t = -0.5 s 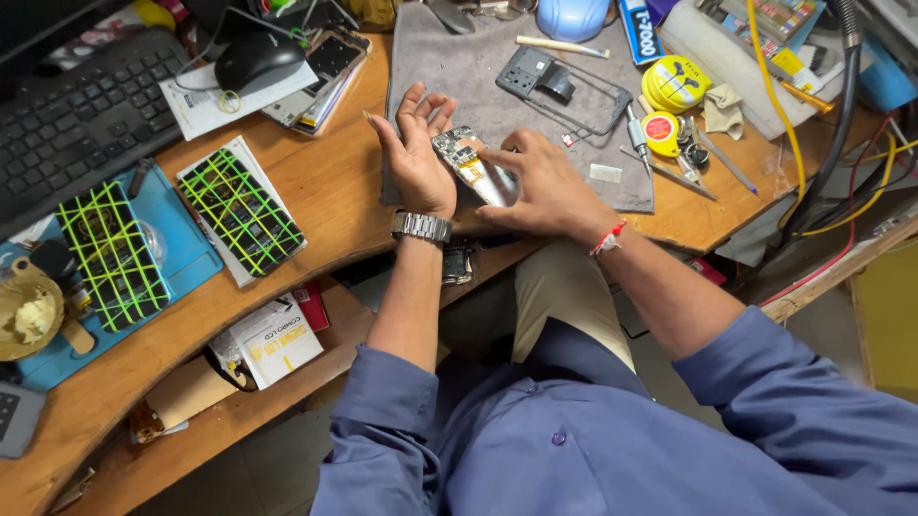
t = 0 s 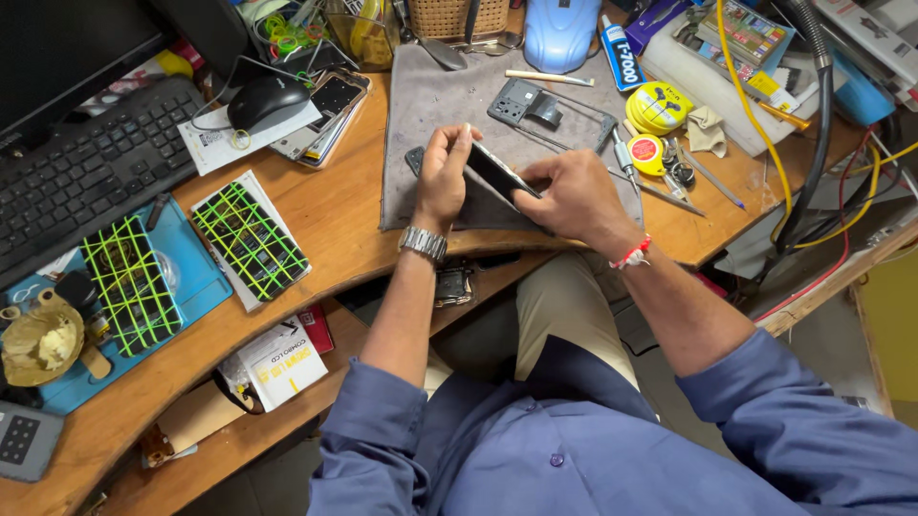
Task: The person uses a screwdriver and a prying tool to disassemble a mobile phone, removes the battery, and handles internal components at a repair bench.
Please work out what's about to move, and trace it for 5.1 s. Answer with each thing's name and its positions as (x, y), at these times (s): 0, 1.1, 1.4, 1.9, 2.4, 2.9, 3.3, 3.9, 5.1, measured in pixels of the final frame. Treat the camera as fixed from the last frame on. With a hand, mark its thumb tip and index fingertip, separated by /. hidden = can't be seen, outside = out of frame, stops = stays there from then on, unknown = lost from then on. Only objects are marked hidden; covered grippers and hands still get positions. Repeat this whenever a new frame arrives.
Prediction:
opened black smartphone: (501, 172) (513, 188) (513, 184) (505, 169) stops
slim metal prying tool: (660, 195) (704, 216) (641, 170) (560, 163) (562, 162) (562, 163) (560, 166) (562, 168) (560, 180)
left hand: (463, 130)/(472, 133) (478, 156)/(475, 167) (478, 149)/(474, 164) (478, 145)/(474, 159) stops
right hand: (519, 196)/(520, 180) (720, 229)/(716, 211) (604, 176)/(612, 169) (527, 163)/(537, 162) (527, 161)/(536, 163) (526, 162)/(540, 167) (528, 163)/(535, 166) (529, 165)/(538, 166) (521, 172)/(543, 178)

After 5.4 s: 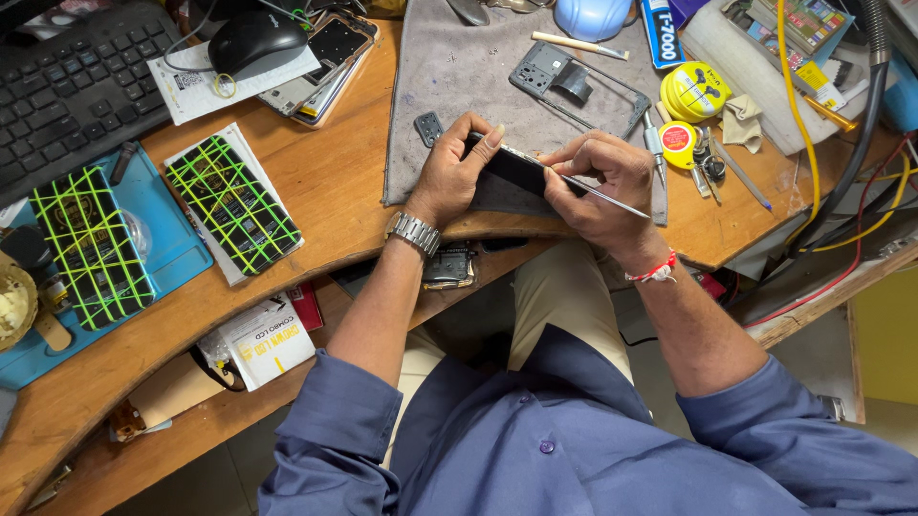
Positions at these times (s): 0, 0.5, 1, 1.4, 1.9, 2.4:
slim metal prying tool: (591, 189) (590, 191) (594, 191) (593, 194) (814, 162) (720, 210)
right hand: (544, 171)/(568, 183) (546, 172)/(572, 183) (548, 172)/(572, 183) (550, 174)/(570, 182) (776, 138)/(796, 141) (710, 229)/(721, 222)

